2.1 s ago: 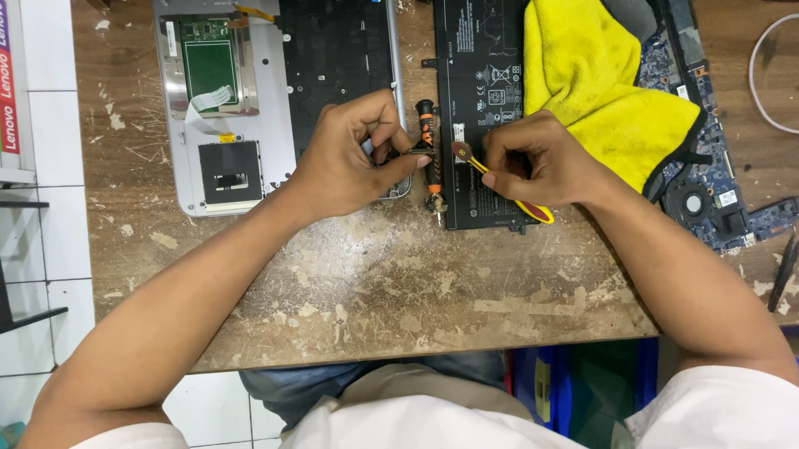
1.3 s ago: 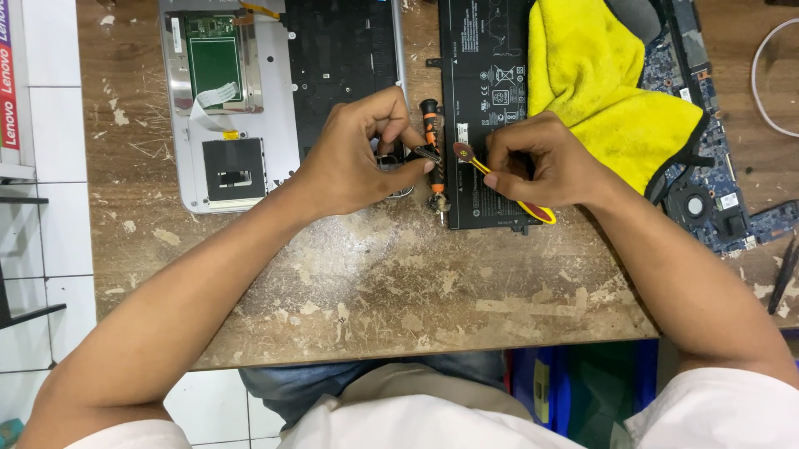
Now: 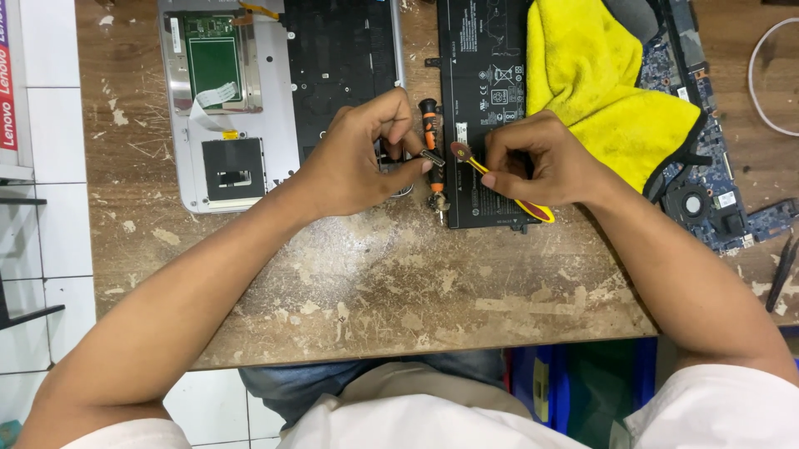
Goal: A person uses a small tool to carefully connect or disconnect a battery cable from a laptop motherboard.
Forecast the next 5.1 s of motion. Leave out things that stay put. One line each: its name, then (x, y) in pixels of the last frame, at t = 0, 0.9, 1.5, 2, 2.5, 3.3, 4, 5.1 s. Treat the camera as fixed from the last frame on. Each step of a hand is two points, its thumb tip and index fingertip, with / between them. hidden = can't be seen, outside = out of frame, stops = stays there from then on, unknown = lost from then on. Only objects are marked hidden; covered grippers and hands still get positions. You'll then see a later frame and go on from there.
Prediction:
yellow and red toothbrush: (502, 185) (500, 186) (496, 186) (493, 182) (505, 172) (476, 173) (477, 177) (500, 171)
left hand: (427, 168)/(399, 148) (428, 168)/(397, 150) (430, 166)/(403, 147) (426, 158)/(400, 143) (424, 156)/(403, 135) (427, 167)/(407, 134) (425, 160)/(395, 131) (434, 161)/(393, 135)
right hand: (478, 175)/(497, 183) (478, 177)/(494, 184) (474, 176)/(491, 184) (476, 170)/(486, 179) (491, 170)/(490, 172) (462, 167)/(460, 169) (457, 174)/(467, 174) (487, 165)/(492, 169)

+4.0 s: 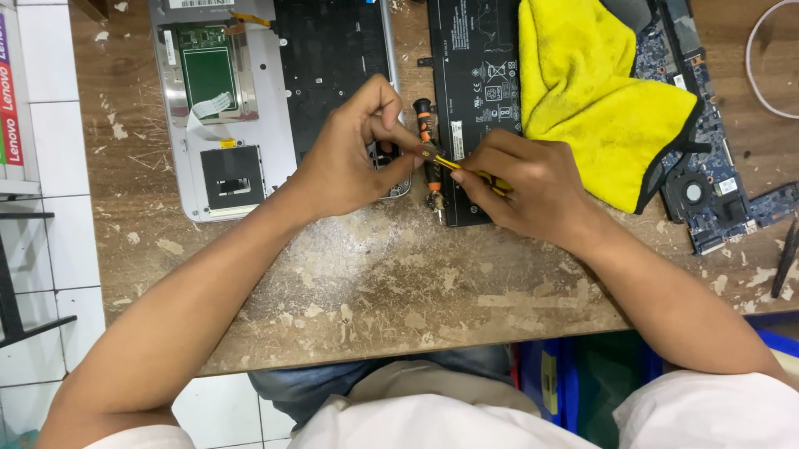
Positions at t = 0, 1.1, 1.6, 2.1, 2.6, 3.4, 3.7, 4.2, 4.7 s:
yellow and red toothbrush: (476, 176) (499, 169) (482, 172) (490, 158) (481, 172) (489, 172) (477, 171) (486, 153) (492, 156)
small black cable with connector: (423, 153) (427, 151) (431, 163) (433, 166) (429, 159) (430, 163) (435, 169) (436, 172) (432, 180)
left hand: (423, 162)/(392, 135) (432, 162)/(389, 139) (437, 175)/(404, 149) (438, 180)/(405, 146) (433, 173)/(398, 138) (432, 169)/(393, 142) (440, 183)/(407, 146) (433, 189)/(413, 149) (422, 199)/(415, 154)
right hand: (455, 174)/(465, 173) (485, 164)/(490, 168) (471, 166)/(466, 174) (477, 152)/(472, 160) (471, 164)/(472, 173) (472, 168)/(479, 172) (466, 164)/(466, 172) (470, 145)/(468, 148) (476, 153)/(472, 154)

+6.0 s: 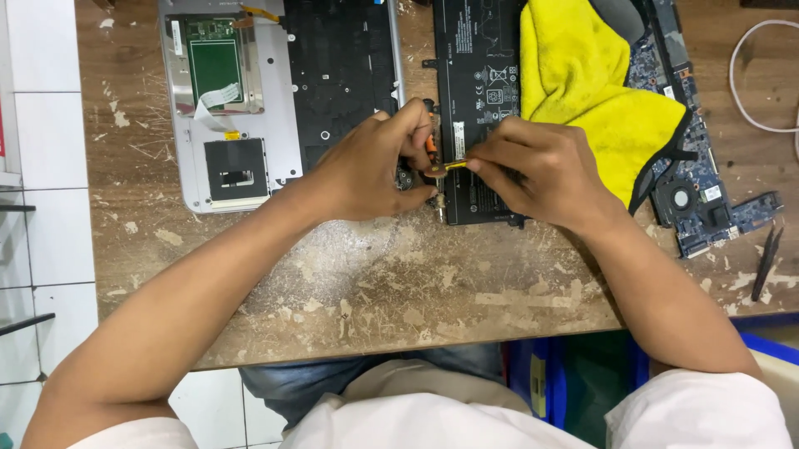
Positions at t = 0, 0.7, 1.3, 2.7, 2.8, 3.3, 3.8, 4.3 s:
yellow and red toothbrush: (486, 161) (489, 162) (495, 157) (504, 159) (506, 157) (490, 163) stops
small black cable with connector: (432, 180) (430, 179) (429, 176) (436, 153) (433, 146) (435, 157) (436, 162) (435, 165)
left hand: (423, 196)/(421, 152) (425, 196)/(422, 154) (424, 193)/(418, 152) (434, 170)/(424, 132) (432, 158)/(431, 129) (430, 151)/(440, 141) (432, 157)/(434, 144) (431, 160)/(434, 147)
right hand: (473, 155)/(474, 160) (475, 159)/(477, 164) (478, 157)/(481, 162) (486, 155)/(486, 159) (490, 154)/(491, 156) (474, 164)/(484, 166) stops

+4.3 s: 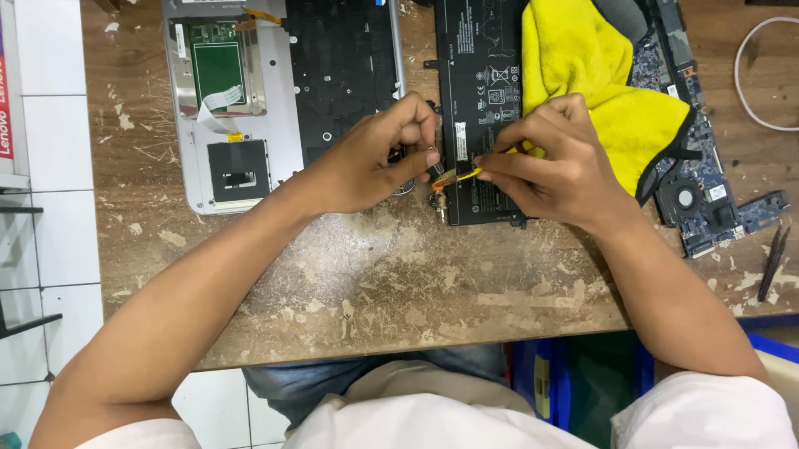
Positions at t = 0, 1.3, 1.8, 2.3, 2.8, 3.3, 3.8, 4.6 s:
yellow and red toothbrush: (491, 165) (492, 166) (503, 157) (501, 154) (512, 141) (493, 157) (489, 166) (493, 164)
left hand: (432, 162)/(435, 150) (435, 166)/(431, 152) (435, 167)/(431, 153) (437, 166)/(428, 155) (441, 172)/(425, 157) (440, 177)/(417, 142) (440, 170)/(413, 139) (438, 163)/(409, 132)
right hand: (478, 162)/(482, 166) (480, 163)/(486, 167) (490, 156)/(492, 158) (486, 159)/(493, 156) (497, 143)/(505, 138) (478, 150)/(478, 152) (473, 165)/(473, 157) (479, 163)/(480, 155)

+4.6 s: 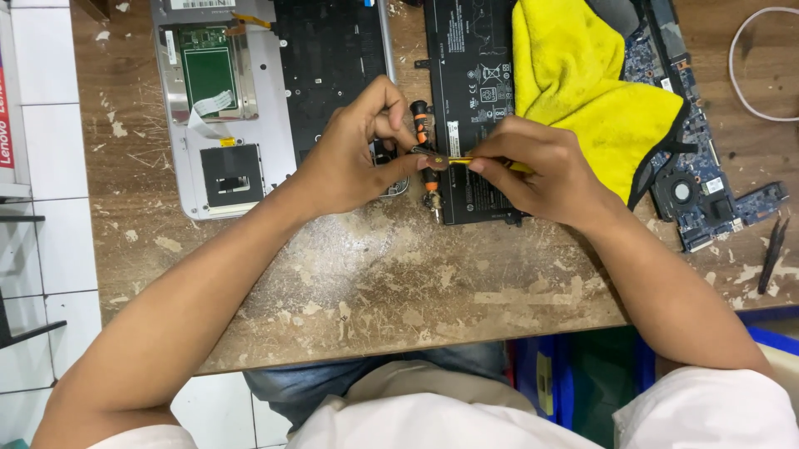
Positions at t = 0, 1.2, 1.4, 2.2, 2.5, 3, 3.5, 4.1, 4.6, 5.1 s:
yellow and red toothbrush: (486, 162) (491, 156) (484, 162) (475, 165) (472, 171) (473, 156) (469, 165) (470, 157) (469, 168) (482, 152)
left hand: (430, 162)/(401, 132) (430, 166)/(400, 137) (431, 165)/(402, 135) (433, 173)/(403, 141) (432, 170)/(401, 140) (432, 174)/(400, 139) (435, 179)/(406, 143) (434, 182)/(406, 144) (430, 173)/(398, 138) (431, 169)/(398, 133)
right hand: (472, 162)/(473, 154) (473, 160)/(476, 154) (471, 162)/(471, 154) (461, 168)/(461, 160) (460, 170)/(459, 163) (457, 164)/(458, 160) (456, 165)/(460, 157) (456, 165)/(461, 159) (458, 169)/(459, 160) (465, 158)/(468, 150)

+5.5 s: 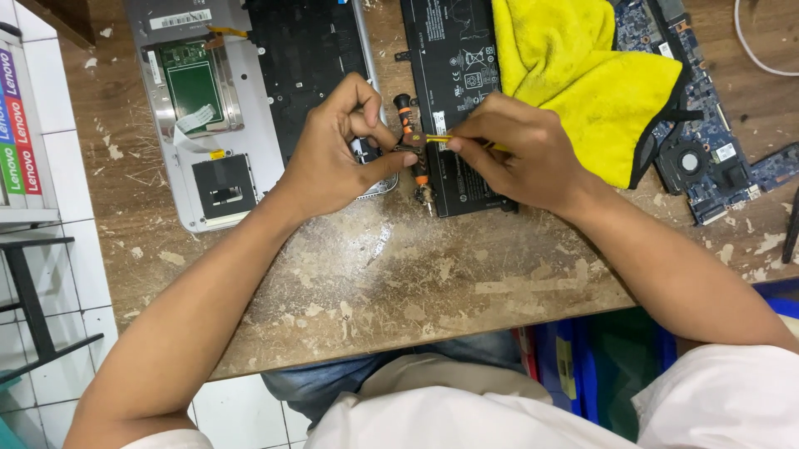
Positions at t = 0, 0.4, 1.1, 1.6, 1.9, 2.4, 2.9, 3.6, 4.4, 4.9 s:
yellow and red toothbrush: (464, 141) (468, 138) (469, 139) (463, 151) (465, 147) (459, 167) (467, 150) (469, 147) (471, 148) (461, 157)
left hand: (416, 160)/(378, 127) (416, 159)/(375, 127) (415, 159)/(377, 128) (416, 162)/(375, 126) (415, 160)/(374, 123) (411, 148)/(387, 129) (405, 141)/(415, 133) (408, 144)/(420, 146) (407, 146)/(415, 131) (407, 149)/(418, 135)
right hand: (451, 145)/(455, 138) (452, 142)/(455, 135) (452, 147)/(453, 141) (451, 152)/(453, 146) (451, 152)/(455, 144) (447, 176)/(451, 164) (454, 143)/(455, 144) (455, 146)/(457, 146) (456, 147)/(460, 147) (450, 151)/(454, 152)

